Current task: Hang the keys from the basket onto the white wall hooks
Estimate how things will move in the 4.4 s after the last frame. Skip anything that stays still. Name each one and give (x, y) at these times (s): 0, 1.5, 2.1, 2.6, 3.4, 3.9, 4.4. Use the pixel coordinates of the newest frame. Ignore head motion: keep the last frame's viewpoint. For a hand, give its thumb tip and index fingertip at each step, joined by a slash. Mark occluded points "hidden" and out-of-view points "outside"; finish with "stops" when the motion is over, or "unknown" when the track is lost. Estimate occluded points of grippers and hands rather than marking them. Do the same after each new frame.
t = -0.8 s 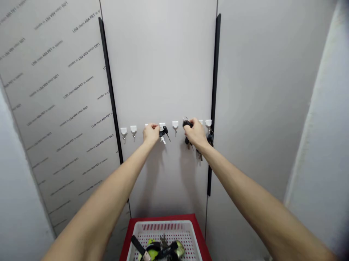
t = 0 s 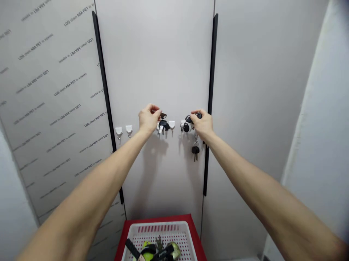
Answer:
small bunch of black-headed keys: (163, 125) (161, 256) hidden hidden hidden hidden hidden
black keys with silver clip: (195, 149) (195, 149) (202, 142) (188, 129) hidden hidden hidden
black and silver key bunch: (206, 139) (206, 139) (207, 137) (193, 123) hidden hidden hidden
left hand: (161, 113)/(160, 112) (153, 253)/(158, 247) (155, 256)/(159, 253) (156, 251)/(158, 251) (146, 196)/(148, 212) (141, 169)/(145, 191) (140, 216)/(140, 230)

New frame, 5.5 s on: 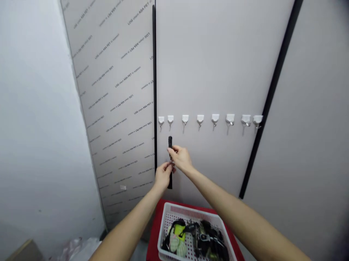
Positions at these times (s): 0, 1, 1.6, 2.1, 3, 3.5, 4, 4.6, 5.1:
black key fob with black and brown strap: (171, 161) (161, 145) stops
strap keychain with green charms: (177, 236) (177, 236) (179, 239) (184, 213) (171, 156) (172, 159) (168, 156) stops
ring of brass and dark keys: (204, 235) (204, 235) (204, 235) (204, 235) (204, 235) (204, 235) (204, 235) (200, 231) (184, 209)
left hand: (173, 165)/(175, 170) (161, 167)/(162, 163) (179, 223)/(180, 218) (187, 192)/(187, 188) (172, 135)/(173, 138) (171, 143)/(172, 142) (196, 232)/(197, 225) (198, 235)/(199, 237) (186, 200)/(185, 198)
right hand: (168, 149)/(169, 156) (165, 165)/(164, 163) (186, 229)/(179, 220) (184, 183)/(183, 181) (169, 125)/(171, 120) (171, 132)/(171, 129) (205, 233)/(201, 229) (206, 232)/(201, 223) (203, 219)/(191, 203)

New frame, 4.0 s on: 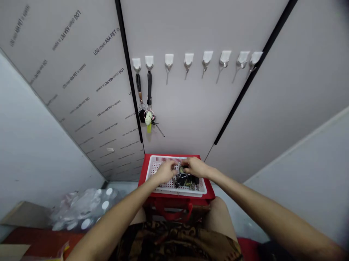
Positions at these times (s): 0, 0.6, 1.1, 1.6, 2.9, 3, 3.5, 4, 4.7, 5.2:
ring of brass and dark keys: (183, 173) (182, 170) (168, 157) (170, 156) (168, 90) stops
small bunch of black-headed keys: hidden hidden hidden hidden hidden hidden hidden (171, 180) (170, 177) (175, 143)
left hand: (177, 171)/(179, 166) (179, 172)/(180, 174) (170, 149)/(168, 148) (170, 142)/(168, 137) (166, 93)/(167, 85) (164, 100)/(165, 92) (180, 180)/(181, 171) (170, 181)/(173, 176) (162, 175)/(166, 171) (177, 143)/(177, 137)
right hand: (185, 170)/(182, 168) (186, 169)/(182, 164) (183, 162)/(174, 152) (171, 151)/(171, 155) (168, 72)/(165, 80) (170, 77)/(167, 83) (188, 176)/(184, 171) (185, 171)/(182, 167) (174, 170)/(171, 171) (178, 137)/(178, 139)

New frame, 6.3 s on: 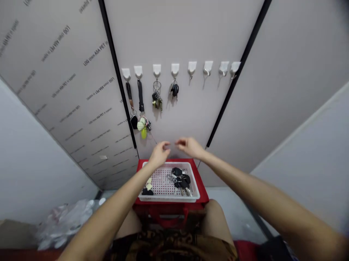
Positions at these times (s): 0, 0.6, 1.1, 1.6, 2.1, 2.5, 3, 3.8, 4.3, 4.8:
black keys with silver clip: hidden hidden hidden hidden (174, 180) (176, 170) (186, 127) (188, 100) (189, 96) (189, 96)
left hand: (169, 151)/(171, 145) (170, 182)/(173, 178) (163, 182)/(166, 181) (160, 193)/(164, 191) (172, 184)/(174, 182) (172, 170)/(174, 173) (187, 116)/(186, 113) (186, 113)/(187, 106) (173, 178)/(176, 173) (173, 171)/(175, 169)
right hand: (179, 146)/(175, 145) (178, 174)/(175, 173) (170, 193)/(168, 186) (172, 190)/(167, 188) (175, 175)/(170, 178) (176, 166)/(174, 167) (188, 119)/(186, 118) (194, 89)/(191, 91) (181, 175)/(176, 172) (176, 166)/(176, 168)

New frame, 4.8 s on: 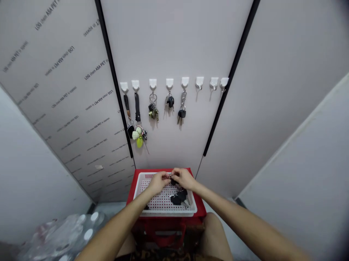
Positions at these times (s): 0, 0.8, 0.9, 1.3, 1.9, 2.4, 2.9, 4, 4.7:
keys with round black fob: hidden hidden hidden hidden hidden (174, 181) (193, 136) (210, 105) (208, 104)
ring of black-headed keys: (174, 180) (203, 103) (203, 96) (197, 101) stops
left hand: (169, 181)/(170, 180) (198, 116)/(200, 104) (200, 109)/(201, 96) (196, 117)/(198, 105) (171, 198)/(174, 191) (176, 184)/(179, 178) (190, 143)/(190, 135) (186, 147)/(187, 141) (171, 192)/(171, 187)
right hand: (172, 177)/(172, 179) (207, 92)/(206, 96) (207, 83)/(207, 87) (202, 92)/(199, 94) (180, 203)/(176, 195) (178, 175)/(178, 177) (200, 125)/(200, 127) (217, 99)/(215, 97) (179, 188)/(178, 189)

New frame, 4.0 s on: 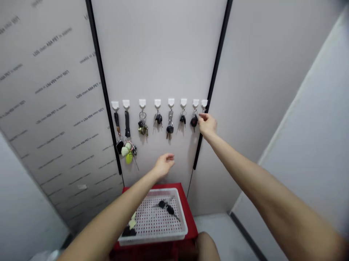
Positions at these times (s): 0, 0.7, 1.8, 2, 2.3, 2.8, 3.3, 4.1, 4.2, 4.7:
black key fob with black and brown strap: (118, 133) (118, 133) (118, 133) (118, 133) (118, 133) (118, 133) (118, 133) (119, 119) (114, 115) (137, 136)
strap keychain with green charms: (128, 146) (128, 146) (128, 146) (128, 146) (128, 146) (128, 146) (128, 146) (128, 145) (126, 144) (126, 175)
ring of brass and dark keys: (143, 126) (143, 126) (143, 126) (143, 126) (143, 126) (143, 126) (143, 126) (137, 124) (138, 123) (144, 161)
black and silver key bunch: (167, 207) (165, 208) (191, 155) (201, 134) (206, 115) (201, 119) stops
left hand: (173, 162)/(174, 156) (160, 211)/(160, 205) (181, 154)/(188, 153) (191, 146)/(197, 139) (196, 140)/(201, 132) (166, 151)/(168, 144) (141, 131)/(118, 106) (129, 130)/(127, 128) (124, 120)/(125, 122) (140, 147)/(141, 149)
right hand: (199, 118)/(197, 115) (168, 206)/(167, 207) (193, 150)/(194, 151) (202, 128)/(204, 130) (207, 108)/(211, 111) (194, 128)/(193, 127) (148, 132)/(163, 103) (138, 121)/(139, 126) (139, 114)/(140, 121) (140, 153)/(143, 158)

